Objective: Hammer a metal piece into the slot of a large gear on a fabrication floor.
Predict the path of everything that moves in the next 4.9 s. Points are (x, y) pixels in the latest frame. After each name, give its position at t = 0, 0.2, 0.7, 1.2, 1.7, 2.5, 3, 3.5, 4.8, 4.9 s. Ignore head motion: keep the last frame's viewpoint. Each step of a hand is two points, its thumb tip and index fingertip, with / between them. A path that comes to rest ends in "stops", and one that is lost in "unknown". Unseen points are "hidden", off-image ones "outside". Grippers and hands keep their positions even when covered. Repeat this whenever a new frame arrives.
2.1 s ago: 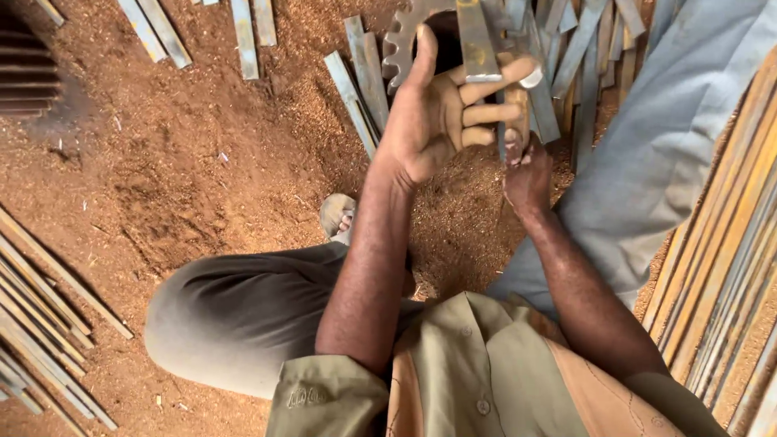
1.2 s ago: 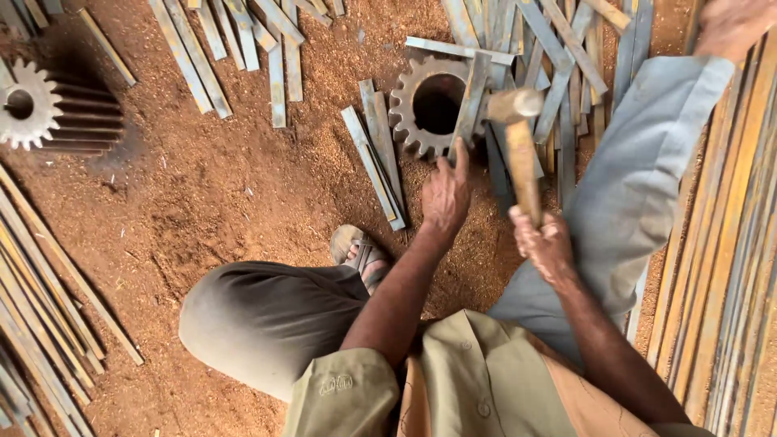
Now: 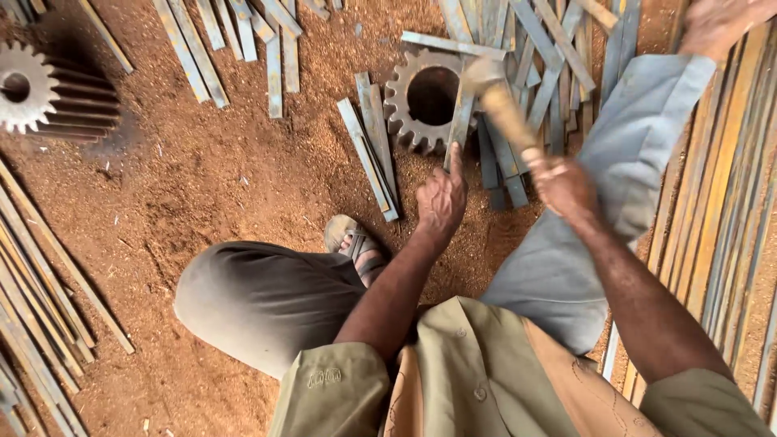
wooden-handled hammer: (504, 109) (550, 59) (509, 97) (498, 151) (505, 147) (499, 145) (529, 133) (559, 122) (514, 114) (545, 81)
flat steel strip with yellow marks: (461, 115) (460, 115) (451, 116) (448, 113) (458, 75) (448, 98) (451, 106) (455, 105) (467, 120) (463, 123)
left hand: (454, 179)/(450, 145) (451, 185)/(448, 149) (448, 186)/(443, 151) (451, 150)/(455, 154) (447, 84)/(473, 109) (456, 149)/(451, 135) (439, 171)/(437, 128) (442, 165)/(441, 124) (458, 160)/(457, 167) (457, 161)/(454, 170)
right hand: (548, 170)/(544, 165) (573, 152)/(564, 155) (531, 155)/(534, 177) (512, 195)/(525, 215) (514, 191)/(523, 218) (515, 193)/(521, 219) (579, 193)/(571, 200) (533, 194)/(539, 191) (545, 169)/(543, 183) (554, 165)/(550, 181)

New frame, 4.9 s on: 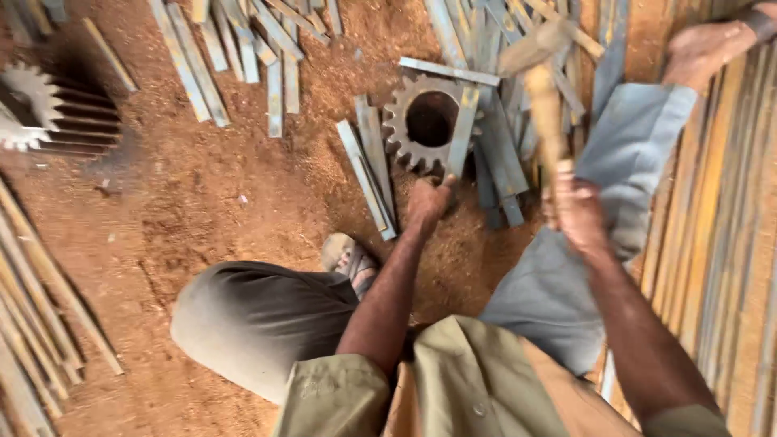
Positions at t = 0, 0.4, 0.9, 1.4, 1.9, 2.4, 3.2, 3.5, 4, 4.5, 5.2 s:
wooden-handled hammer: (544, 97) (572, 112) (576, 171) (564, 165) (571, 155) (512, 146) (510, 137) (513, 161) stops
flat steel strip with yellow marks: (461, 137) (467, 148) (454, 146) (477, 154) (460, 140) (462, 138) (457, 126) (467, 123) (477, 109) (482, 102) (478, 108)
left hand: (455, 175)/(452, 183) (455, 187)/(455, 199) (482, 181)/(480, 187) (447, 164)/(442, 130) (448, 170)/(436, 170) (451, 162)/(444, 177) (446, 159)/(440, 178) (458, 144)/(457, 162) (478, 118)/(485, 128) (447, 79)/(486, 108) (442, 88)/(483, 111)
right hand: (553, 181)/(548, 197) (578, 174)/(557, 178) (570, 235)/(539, 244) (568, 232)/(536, 243) (571, 229)/(545, 236) (551, 204)/(551, 214) (529, 210)/(529, 218) (520, 219)/(515, 248) (516, 215)/(511, 244) stops

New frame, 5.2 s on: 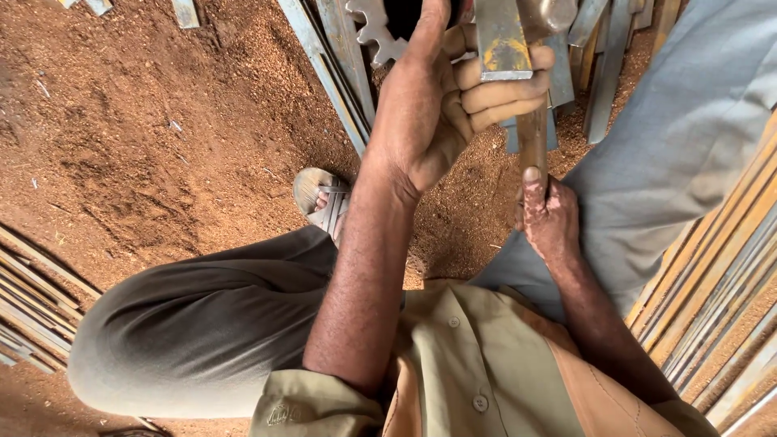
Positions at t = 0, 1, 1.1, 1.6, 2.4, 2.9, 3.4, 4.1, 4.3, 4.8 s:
wooden-handled hammer: (537, 79) outside outside outside (589, 4) (558, 16) outside (536, 61) (535, 69) (545, 71)
flat steel strip with yellow marks: (500, 30) (460, 18) (462, 32) (468, 46) (472, 37) (469, 49) (467, 48) (481, 3) (492, 2) (499, 4)
left hand: outside/(507, 27) (429, 121)/(432, 56) (430, 122)/(432, 60) (438, 134)/(446, 73) (441, 135)/(445, 77) (448, 149)/(450, 93) (455, 146)/(445, 96) (461, 109)/(442, 74) (484, 104)/(488, 93) (466, 27)/(525, 35)
right hand: (532, 180)/(520, 203) outside/(771, 178) outside (608, 175)/(624, 165) (582, 146)/(587, 125) (573, 107)/(585, 107) (587, 80)/(598, 68) (530, 153)/(537, 130) stops

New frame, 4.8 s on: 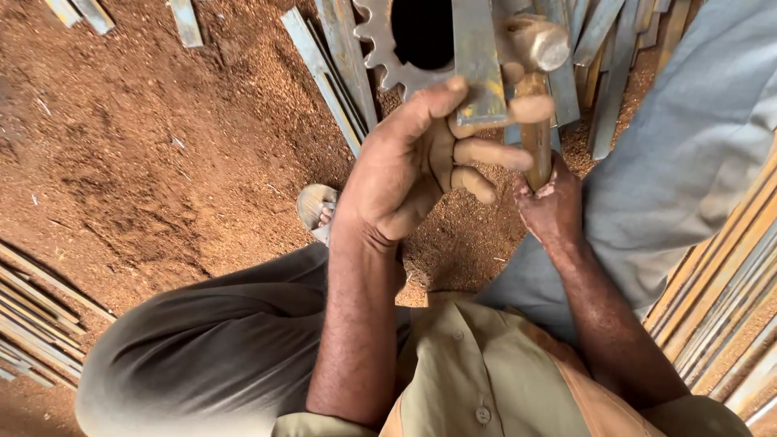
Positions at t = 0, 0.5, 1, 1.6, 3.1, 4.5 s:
wooden-handled hammer: (535, 97) (539, 93) (530, 89) (502, 93) outside (592, 128)
flat steel strip with yellow marks: (478, 55) (482, 63) (460, 67) (455, 28) outside (457, 14)
left hand: (445, 80)/(507, 82) (396, 30)/(517, 62) (416, 70)/(502, 96) (453, 117)/(421, 81) (429, 89)/(418, 85) (441, 119)/(430, 83)
right hand: (517, 176)/(530, 158) (517, 173)/(528, 158) (516, 178)/(525, 158) (501, 177)/(511, 158) outside/(721, 250) (562, 216)/(536, 216)

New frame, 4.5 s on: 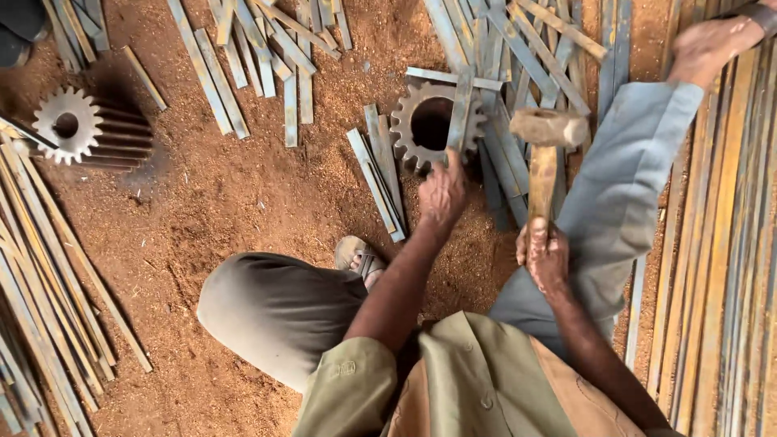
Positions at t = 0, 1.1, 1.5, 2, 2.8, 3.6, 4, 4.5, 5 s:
wooden-handled hammer: (544, 168) (659, 85) (527, 99) (508, 109) (518, 140) (518, 136) (519, 134) (511, 139) (556, 125)
flat steel strip with yellow marks: (460, 115) (473, 130) (471, 127) (465, 139) (467, 126) (477, 117) (478, 114) (463, 140) (473, 136)
left hand: (453, 172)/(446, 153) (465, 185)/(454, 157) (462, 183)/(457, 152) (460, 193)/(453, 163) (465, 135)/(472, 142) (425, 79)/(483, 99) (425, 78)/(482, 97) (448, 141)/(477, 159) (459, 149)/(470, 179)
right hand: (537, 224)/(523, 235) (606, 153)/(579, 153) (537, 161)/(534, 186) (538, 156)/(537, 163) (526, 186)/(529, 209) (521, 177)/(525, 198) (521, 177)/(523, 199) (516, 183)/(522, 204) (556, 187)/(541, 194)

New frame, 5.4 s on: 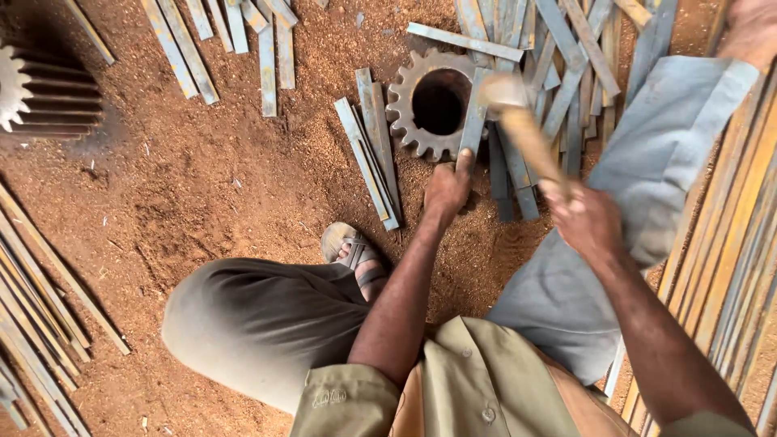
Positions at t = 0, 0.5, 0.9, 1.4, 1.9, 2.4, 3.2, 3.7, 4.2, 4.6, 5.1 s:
wooden-handled hammer: (524, 131) (572, 88) (524, 131) (509, 155) (510, 153) (522, 150) (504, 152) (542, 158) (526, 159) (725, 203) (515, 161)
flat steel strip with yellow marks: (474, 119) (467, 131) (474, 119) outside (575, 18) (620, 43) stops
flat blue-grey steel strip: (363, 159) (363, 159) (363, 159) (363, 159) (363, 159) (369, 147) (413, 90) (452, 123) (452, 133) stops
left hand: (465, 152)/(471, 184) (462, 160)/(465, 193) (465, 159)/(471, 164) (537, 90)/(513, 25) (376, 129)/(361, 124) (377, 170)/(372, 164) (432, 112)/(425, 103) (443, 133)/(456, 109) (439, 157)/(464, 126) (432, 156)/(455, 118) (443, 145)/(456, 118)
right hand: (583, 189)/(562, 201) (586, 164)/(567, 169) (539, 192)/(527, 215) (518, 201)/(524, 210) (514, 200)/(517, 211) (519, 204)/(531, 220) (501, 205)/(522, 194) (508, 187)/(520, 183) (518, 202)/(525, 196) (577, 208)/(602, 196) (499, 186)/(510, 168)

